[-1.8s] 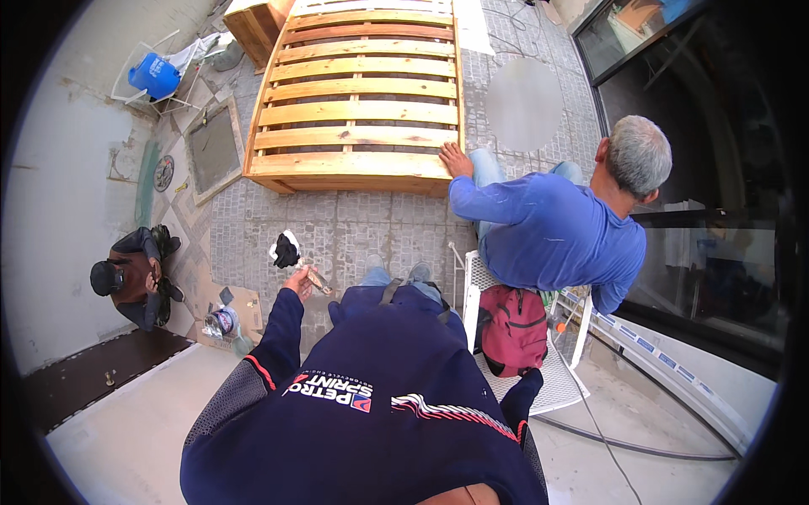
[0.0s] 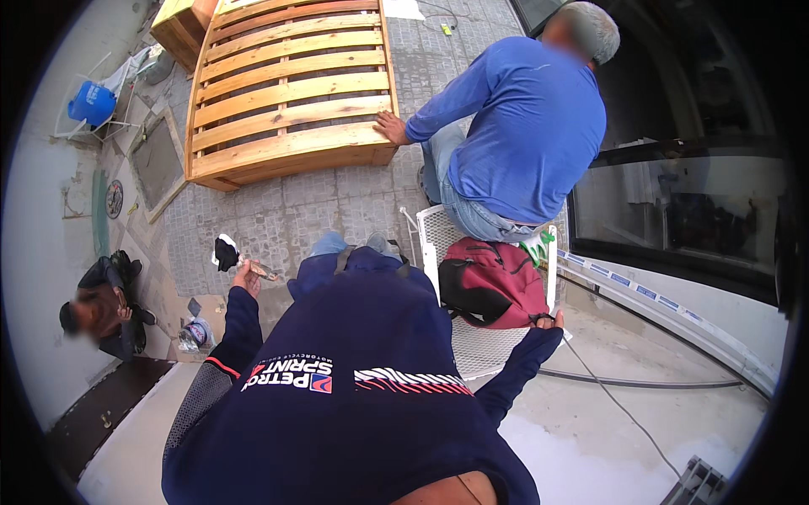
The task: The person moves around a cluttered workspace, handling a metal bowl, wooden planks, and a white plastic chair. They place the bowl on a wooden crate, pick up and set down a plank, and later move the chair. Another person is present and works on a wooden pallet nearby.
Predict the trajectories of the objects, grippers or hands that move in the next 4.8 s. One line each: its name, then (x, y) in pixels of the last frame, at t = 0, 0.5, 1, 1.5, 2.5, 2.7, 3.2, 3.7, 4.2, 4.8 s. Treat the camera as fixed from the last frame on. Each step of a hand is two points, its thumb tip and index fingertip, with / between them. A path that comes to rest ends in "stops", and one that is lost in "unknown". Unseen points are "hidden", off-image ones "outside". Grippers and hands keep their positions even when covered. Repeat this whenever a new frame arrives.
red and black backpack: (490, 283) (489, 276) (504, 240) (503, 191) (314, 82) (312, 92) (327, 95) stops
metal trowel with wooden handle: (245, 263) (226, 230) (239, 246) (236, 249) (177, 183) (189, 193) (207, 188) (212, 177) (239, 149) (294, 170)
black rag: (225, 254) (206, 219) (220, 238) (218, 243) (163, 178) (175, 187) (193, 180) (203, 163) (233, 131) (290, 145)
left hand: (244, 260)/(250, 262) (229, 228)/(234, 228) (242, 245)/(250, 246) (239, 250)/(243, 249) (178, 179)/(186, 181) (190, 190)/(196, 191) (210, 186)/(218, 189) (213, 174)/(219, 178) (237, 151)/(245, 155) (292, 178)/(294, 178)
right hand: (560, 314)/(556, 316) (556, 292)/(551, 303) (580, 254)/(577, 248) (586, 170)/(586, 176) (340, 36)/(335, 45) (349, 51)/(343, 59) (418, 99)/(410, 107) (389, 213)/(390, 225) (442, 271)/(448, 276) (513, 279)/(531, 284)

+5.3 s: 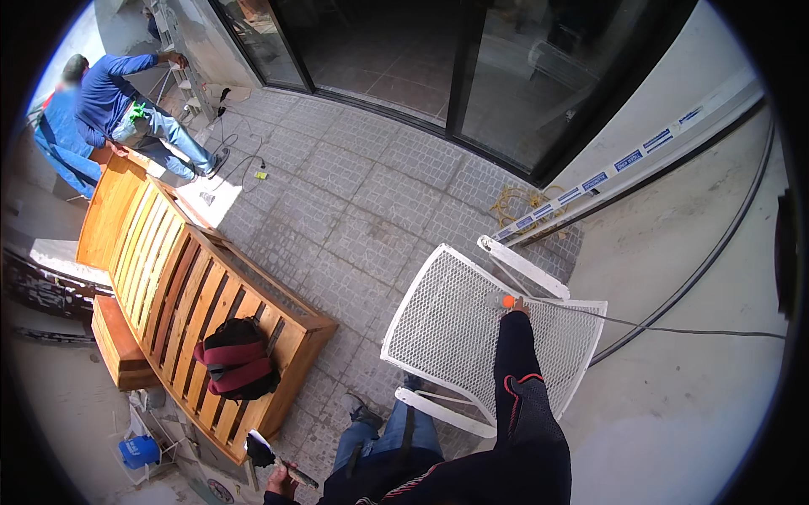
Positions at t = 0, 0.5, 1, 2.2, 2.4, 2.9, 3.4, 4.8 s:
clear bottle with orange cap: (504, 303) (503, 301) (504, 302) (462, 370) (427, 382) (278, 448) (220, 464) (202, 418)
metal trowel with wooden handle: (277, 461) hidden hidden (306, 479) (304, 484) (285, 500) outside outside
black rag: (259, 451) hidden hidden (285, 476) (287, 483) (272, 500) outside outside
right hand: (501, 317)/(520, 298) (501, 303)/(505, 301) (498, 305)/(510, 296) (465, 354)/(476, 342) (435, 363)/(445, 349) (296, 426)/(298, 412) (241, 447)/(236, 434) (222, 407)/(223, 397)

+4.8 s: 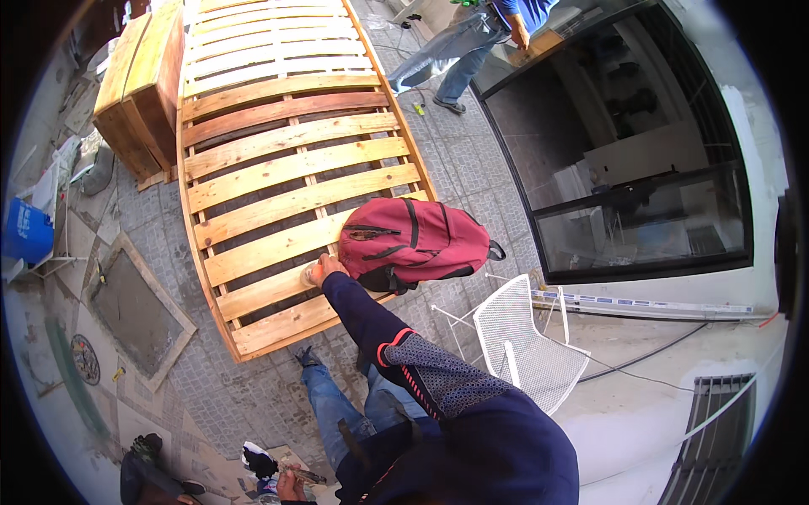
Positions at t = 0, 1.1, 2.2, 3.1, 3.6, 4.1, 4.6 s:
metal trowel with wooden handle: (278, 467) (348, 383) (495, 305) (568, 272) (573, 273) (576, 253) (572, 212)
black rag: (259, 462) (340, 360) (505, 290) (575, 269) (579, 278) (583, 254) (577, 214)
left hand: (288, 472)/(290, 468) (355, 397)/(350, 389) (491, 312)/(485, 315) (569, 272)/(563, 275) (572, 272)/(567, 268) (575, 252)/(571, 251) (573, 210)/(567, 209)
right hand: (312, 275)/(321, 262) (431, 402)/(432, 403) (421, 411)/(419, 412) (486, 367)/(479, 367) (500, 335)/(491, 337) (496, 339)/(490, 341) (514, 275)/(508, 276)

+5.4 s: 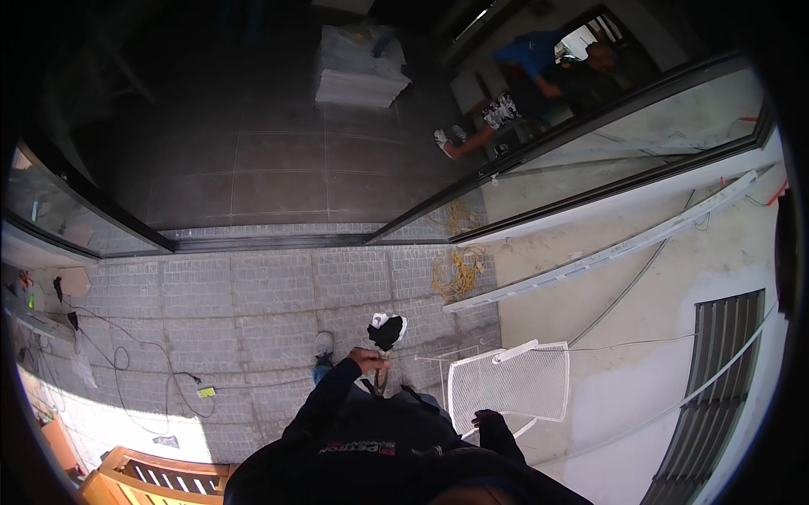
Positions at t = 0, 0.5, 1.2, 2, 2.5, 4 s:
metal trowel with wooden handle: (383, 353) (380, 355) (353, 371) (455, 404) (503, 440) (490, 468)
black rag: (386, 332) (389, 333) (367, 352) (472, 396) (518, 432) (545, 334)
left hand: (385, 365)/(381, 365) (380, 366)/(372, 365) (346, 379)/(344, 380) (452, 407)/(446, 406) (501, 445)/(498, 435) (546, 340)/(543, 335)
right hand: (475, 412)/(475, 413) (463, 381)/(461, 379) (339, 452)/(334, 452) (432, 443)/(426, 438) (491, 443)/(491, 442) (488, 462)/(483, 463)

